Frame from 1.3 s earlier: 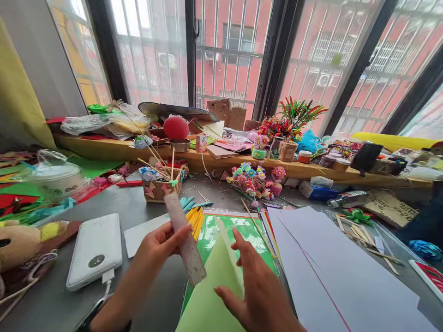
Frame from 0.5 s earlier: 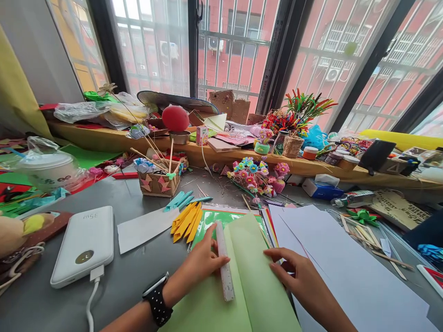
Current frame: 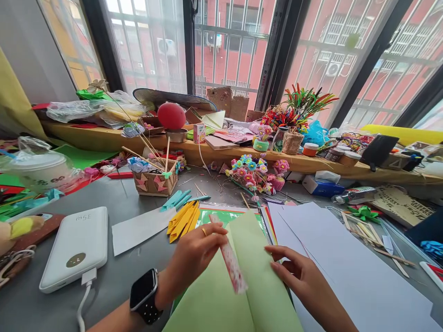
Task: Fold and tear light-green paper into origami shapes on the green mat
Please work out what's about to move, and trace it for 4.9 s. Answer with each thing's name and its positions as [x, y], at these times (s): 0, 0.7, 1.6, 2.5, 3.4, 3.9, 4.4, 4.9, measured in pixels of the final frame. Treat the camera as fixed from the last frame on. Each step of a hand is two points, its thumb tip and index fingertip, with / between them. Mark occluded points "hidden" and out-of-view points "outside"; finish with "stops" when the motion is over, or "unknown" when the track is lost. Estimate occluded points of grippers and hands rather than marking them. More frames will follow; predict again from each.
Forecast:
pink patterned ruler: [228, 255] [232, 266] hidden [235, 266] stops
light-green paper sheet: [232, 286] [237, 284] [240, 284] [239, 284] [238, 286] [236, 290] [232, 299] [220, 306]
left hand: [219, 241]/[227, 243] [239, 276]/[233, 234] unknown
right hand: [272, 261]/[266, 251] [273, 263]/[264, 252] [274, 262]/[265, 253] [274, 261]/[266, 252] [275, 263]/[267, 251] [268, 250]/[269, 229] [254, 232]/[254, 235] [240, 231]/[242, 241]

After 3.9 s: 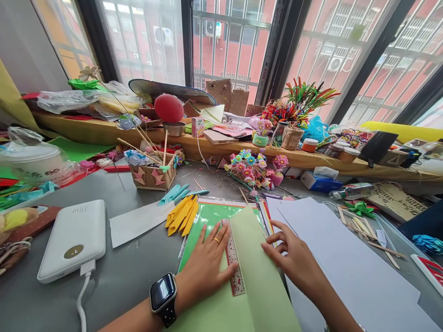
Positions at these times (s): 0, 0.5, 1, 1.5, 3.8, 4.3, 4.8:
light-green paper sheet: [234, 281] [230, 290] [218, 296] [224, 295] [214, 301] [214, 307] [212, 304]
right hand: [265, 242]/[267, 223] [252, 225]/[252, 228] [238, 225]/[240, 234] [244, 217]/[242, 220] [234, 240]/[237, 239] [232, 272]/[226, 260] [234, 239]/[230, 242]

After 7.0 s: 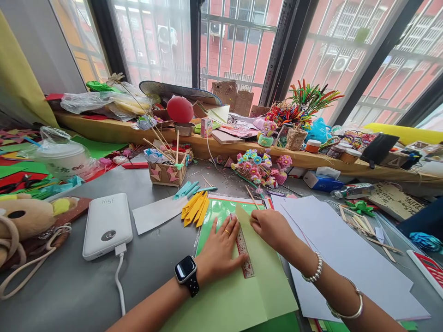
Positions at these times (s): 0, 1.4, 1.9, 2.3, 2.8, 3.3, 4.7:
pink patterned ruler: [243, 246] [243, 246] [243, 246] [243, 247] [244, 247] [234, 235] [248, 267]
light-green paper sheet: [234, 279] [227, 287] [227, 288] [222, 290] [233, 278] [225, 268] [223, 268]
light-green paper strip: hidden [233, 226] [238, 230] [228, 235] [271, 257] [261, 240] [262, 240]
right hand: [256, 221]/[257, 228] [253, 253]/[248, 256] [261, 257]/[253, 264] [254, 269]/[244, 276] [277, 251]/[289, 264] [270, 236]/[274, 248] [269, 237]/[269, 247]

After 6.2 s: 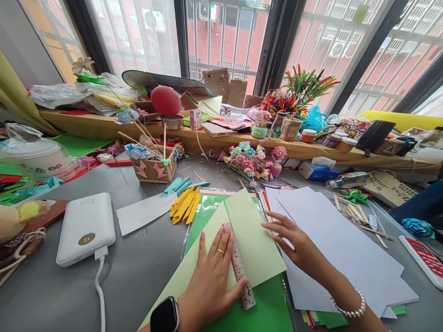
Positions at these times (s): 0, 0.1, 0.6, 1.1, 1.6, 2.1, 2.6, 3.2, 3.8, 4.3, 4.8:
light-green paper sheet: [210, 269] [210, 270] [210, 268] [207, 269] [206, 269] [204, 268] [203, 269] [203, 269] [203, 268] [205, 264] [199, 271]
light-green paper strip: [253, 236] [253, 236] [249, 234] [236, 226] [239, 233] [234, 229] [229, 232] [231, 235] [223, 239] [222, 236] [225, 211]
left hand: [245, 281]/[239, 236] [245, 282]/[239, 237] [243, 280]/[238, 237] [244, 280]/[239, 237] [247, 295]/[237, 237] [249, 300]/[238, 237] [250, 301]/[238, 238] [250, 300]/[238, 237] [249, 303]/[238, 238] [247, 302]/[238, 236] [246, 296]/[238, 237]
right hand: [278, 238]/[262, 228] [278, 249]/[260, 243] [268, 256]/[263, 264] [245, 259]/[245, 260] [258, 250]/[258, 250] [246, 248]/[244, 247] [242, 234]/[242, 236] [241, 234]/[239, 232] [237, 229]/[237, 225] [234, 226]/[234, 220] [242, 200]/[239, 207]

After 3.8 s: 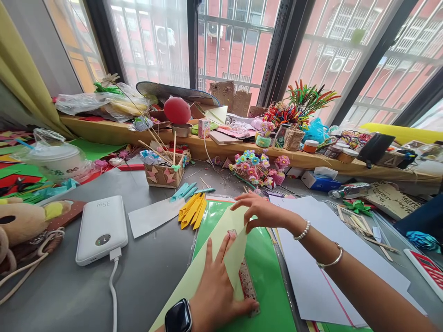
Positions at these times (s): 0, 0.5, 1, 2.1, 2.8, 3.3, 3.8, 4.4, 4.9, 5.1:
pink patterned ruler: [244, 272] [244, 272] [244, 272] [244, 272] [244, 272] [250, 260] [273, 242] [276, 253] stops
light-green paper sheet: [211, 272] [212, 268] [206, 275] [216, 268] [216, 268] [218, 262] [224, 250] [252, 205] [250, 211] [249, 213]
light-green paper strip: [237, 242] [235, 239] [242, 215] hidden hidden [61, 181] [61, 181] hidden hidden hidden
right hand: [244, 234]/[244, 231] [241, 231]/[241, 226] [251, 206]/[248, 212] [258, 236]/[258, 213] [253, 245]/[251, 220] [245, 285]/[235, 232] [258, 232]/[255, 223] [269, 211]/[267, 216] [271, 214]/[268, 220] [270, 215]/[272, 222]

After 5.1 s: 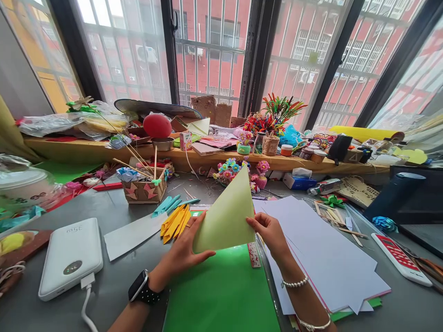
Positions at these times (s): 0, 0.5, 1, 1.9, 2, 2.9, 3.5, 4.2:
light-green paper sheet: [228, 219] [228, 220] [224, 221] [225, 239] [224, 241] [230, 216] [217, 225] [216, 227]
left hand: [213, 250]/[205, 211] [208, 250]/[208, 214] [177, 221]/[201, 214] [183, 217]/[198, 216] unknown
right hand: [248, 219]/[251, 226] [249, 219]/[259, 229] [248, 220]/[256, 230] [257, 223]/[250, 214] [257, 223]/[250, 215] [255, 215]/[255, 212] [248, 215]/[244, 211] [245, 220]/[243, 212]

